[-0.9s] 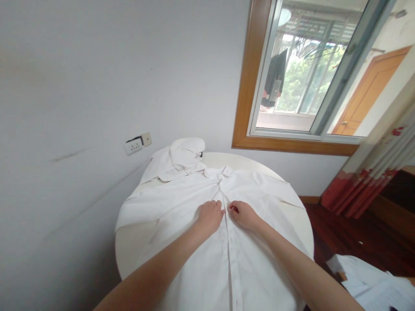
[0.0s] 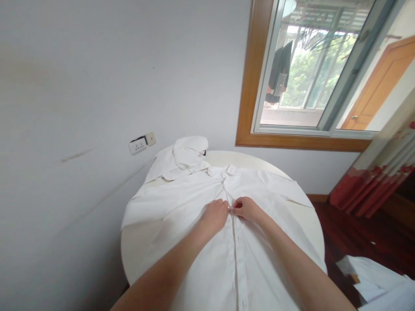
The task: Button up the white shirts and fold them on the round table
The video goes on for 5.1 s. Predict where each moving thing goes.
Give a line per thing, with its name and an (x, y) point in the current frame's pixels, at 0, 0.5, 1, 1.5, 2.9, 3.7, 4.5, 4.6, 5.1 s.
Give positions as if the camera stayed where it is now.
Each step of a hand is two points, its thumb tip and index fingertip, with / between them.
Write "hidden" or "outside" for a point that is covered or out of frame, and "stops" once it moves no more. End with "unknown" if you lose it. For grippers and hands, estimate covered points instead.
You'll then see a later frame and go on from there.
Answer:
left hand: (228, 209)/(225, 209) (231, 201)/(226, 209) (230, 202)/(226, 210) (230, 204)/(227, 211) (230, 199)/(229, 211) (236, 204)/(229, 213) (231, 214)/(228, 215) (230, 214)/(228, 215) (231, 211)/(228, 212)
right hand: (232, 211)/(235, 212) (233, 204)/(236, 208) (233, 203)/(234, 206) (231, 205)/(231, 208) (228, 203)/(233, 211) (230, 207)/(230, 203) (231, 207)/(233, 208) (231, 208)/(233, 211) (230, 208)/(232, 214)

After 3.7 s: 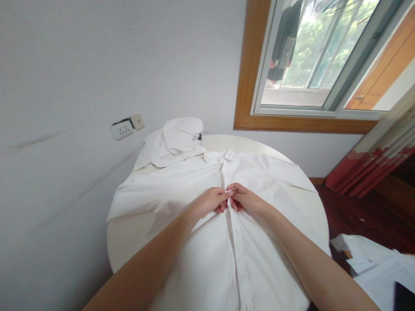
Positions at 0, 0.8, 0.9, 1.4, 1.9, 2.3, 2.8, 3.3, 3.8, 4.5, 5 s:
white button-up shirt: (227, 223) (227, 224) (227, 224) (227, 224) (227, 224) (228, 224) (227, 224) (225, 220) (221, 208) (222, 198) (226, 199)
left hand: (235, 191)/(227, 202) (229, 202)/(226, 204) (228, 202)/(226, 203) (229, 199)/(226, 201) (224, 197)/(225, 199) (226, 196)/(226, 199) (228, 195)/(225, 198) (212, 178)/(213, 183) (191, 162)/(189, 161) (182, 112)/(180, 110) (210, 162)/(214, 151)
right hand: (228, 195)/(228, 191) (229, 195)/(231, 196) (229, 196)/(232, 199) (228, 196)/(231, 202) (227, 194)/(231, 201) (228, 197)/(231, 199) (229, 197)/(231, 198) (232, 191)/(233, 195) (239, 155)/(238, 152) (255, 116)/(253, 118) (237, 163)/(234, 157)

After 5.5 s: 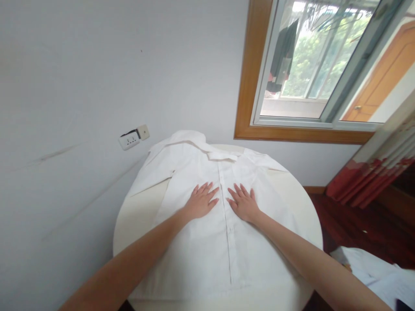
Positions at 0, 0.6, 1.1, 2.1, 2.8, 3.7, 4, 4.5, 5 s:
left hand: (216, 199)/(219, 188) (217, 196)/(217, 188) (217, 196)/(220, 194) (225, 196)/(223, 197) (224, 192)/(222, 198) (222, 191)/(220, 199) stops
right hand: (229, 200)/(229, 189) (229, 195)/(226, 190) (225, 205)/(226, 198) (234, 196)/(233, 200) (227, 194)/(226, 196) (225, 194)/(223, 195) stops

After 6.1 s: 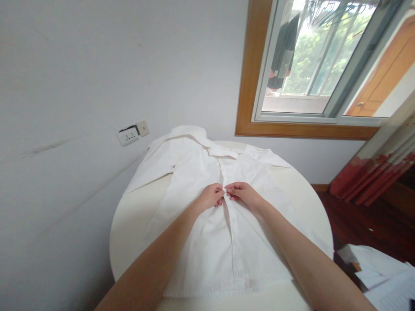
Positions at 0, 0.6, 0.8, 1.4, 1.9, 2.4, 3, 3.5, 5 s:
white button-up shirt: (226, 208) (225, 209) (226, 209) (225, 209) (224, 208) (225, 209) (226, 209) (226, 207) (223, 193)
left hand: (223, 193)/(223, 195) (224, 195)/(224, 194) (224, 196)/(224, 195) (226, 189)/(223, 195) (225, 188)/(224, 192) (225, 192)/(225, 195) (224, 192)/(224, 192) (214, 209)/(218, 199) (222, 208)/(222, 206)
right hand: (226, 191)/(225, 190) (226, 192)/(227, 192) (226, 193)/(227, 193) (225, 191)/(226, 192) (226, 191)/(227, 192) (227, 191)/(226, 192) (226, 188)/(229, 194) (243, 213)/(239, 198) (230, 215)/(233, 208)

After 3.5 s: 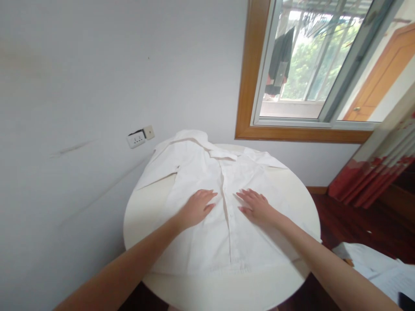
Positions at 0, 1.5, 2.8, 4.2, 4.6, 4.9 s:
white button-up shirt: (226, 202) (223, 190) stops
left hand: (215, 204)/(218, 196) (222, 203)/(222, 202) (231, 205)/(227, 209) (231, 198)/(228, 204) stops
right hand: (240, 207)/(237, 194) (229, 209)/(231, 204) (236, 201)/(237, 204) (232, 199)/(230, 203) stops

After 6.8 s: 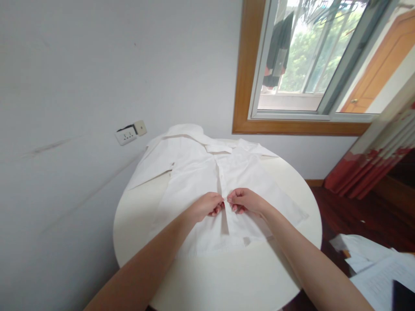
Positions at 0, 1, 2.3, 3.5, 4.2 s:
white button-up shirt: (222, 189) (221, 188) (222, 191) (220, 203) (220, 203)
left hand: (226, 200)/(223, 205) (224, 202)/(223, 205) (162, 212)/(150, 218) (200, 211)/(199, 197) (213, 181)/(211, 173)
right hand: (227, 201)/(229, 201) (225, 196)/(233, 206) (282, 198)/(297, 198) (238, 205)/(238, 192) (223, 180)/(222, 173)

